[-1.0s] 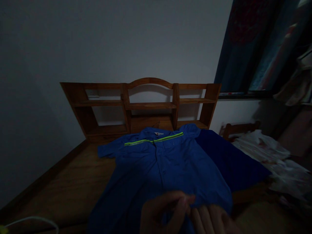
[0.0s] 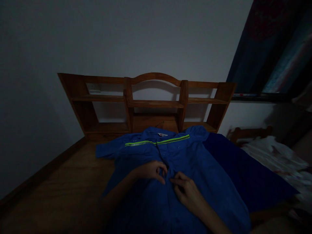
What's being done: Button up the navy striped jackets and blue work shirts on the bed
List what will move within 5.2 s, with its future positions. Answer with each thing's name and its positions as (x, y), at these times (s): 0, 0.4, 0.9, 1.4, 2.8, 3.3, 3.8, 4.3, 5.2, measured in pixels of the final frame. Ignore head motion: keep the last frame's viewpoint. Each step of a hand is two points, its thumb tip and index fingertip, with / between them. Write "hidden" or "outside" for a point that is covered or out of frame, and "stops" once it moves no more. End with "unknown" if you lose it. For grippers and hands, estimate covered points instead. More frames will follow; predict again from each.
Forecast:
left hand: (165, 184)/(167, 176) (166, 177)/(167, 175) (169, 179)/(168, 176) (169, 179)/(169, 175) (171, 176)/(168, 177) (171, 176)/(169, 172) (171, 178)/(168, 175) (172, 181)/(172, 175) (142, 162)/(138, 158)
right hand: (176, 184)/(167, 181) (174, 178)/(169, 172) (174, 176)/(171, 173) (175, 176)/(174, 177) (174, 178)/(172, 178) (174, 179)/(173, 179) (174, 178)/(174, 177) (174, 176)/(175, 179) unknown

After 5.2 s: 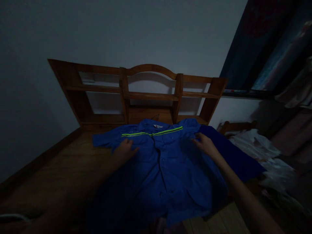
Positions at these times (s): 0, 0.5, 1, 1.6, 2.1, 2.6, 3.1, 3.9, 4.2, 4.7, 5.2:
blue work shirt with neon stripe: (160, 166) (161, 170) (162, 148) (163, 147) (164, 148) (165, 147) (163, 148) stops
left hand: (139, 149)/(134, 146) (122, 137)/(118, 143) (126, 125)/(122, 125) (164, 146)/(161, 146) (162, 149)/(161, 148) (163, 144)/(162, 144) (163, 145)/(163, 144) (164, 144)/(162, 146) (163, 147)/(162, 146) stops

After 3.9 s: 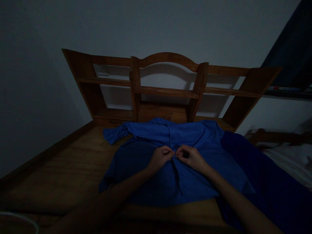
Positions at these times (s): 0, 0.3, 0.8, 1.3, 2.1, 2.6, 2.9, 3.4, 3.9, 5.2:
left hand: (175, 153)/(173, 154) (174, 156)/(173, 154) (174, 155)/(171, 150) (174, 156)/(172, 152) (179, 158)/(175, 152) (175, 156)/(174, 152) (169, 147)/(167, 146) (168, 145)/(168, 144) (169, 147)/(169, 145) (181, 167)/(178, 165)
right hand: (178, 156)/(177, 155) (178, 157)/(177, 155) (179, 155)/(176, 153) (178, 156)/(176, 155) (180, 151)/(179, 155) (179, 151)/(179, 155) (181, 151)/(179, 153) (174, 177)/(174, 166) (177, 168)/(173, 166) (185, 149)/(183, 148)

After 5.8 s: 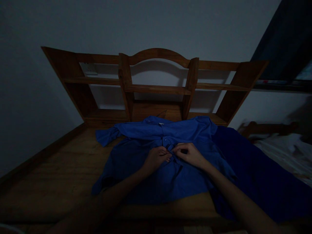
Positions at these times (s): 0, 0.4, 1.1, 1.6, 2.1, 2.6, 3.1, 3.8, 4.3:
left hand: (172, 155)/(170, 156) (169, 154)/(170, 154) (172, 153)/(168, 153) (171, 151)/(167, 151) (171, 151)/(166, 150) (169, 152)/(166, 149) (170, 152)/(167, 150) stops

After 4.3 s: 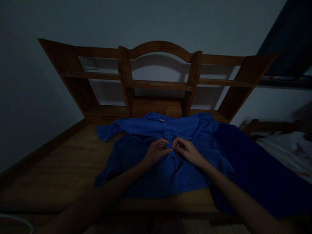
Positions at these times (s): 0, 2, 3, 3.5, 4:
blue work shirt with neon stripe: (168, 151) hidden hidden (152, 232) (154, 180)

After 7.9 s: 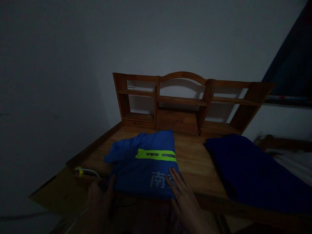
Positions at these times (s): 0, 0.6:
right hand: (176, 199)/(167, 178) (160, 150)/(163, 141)

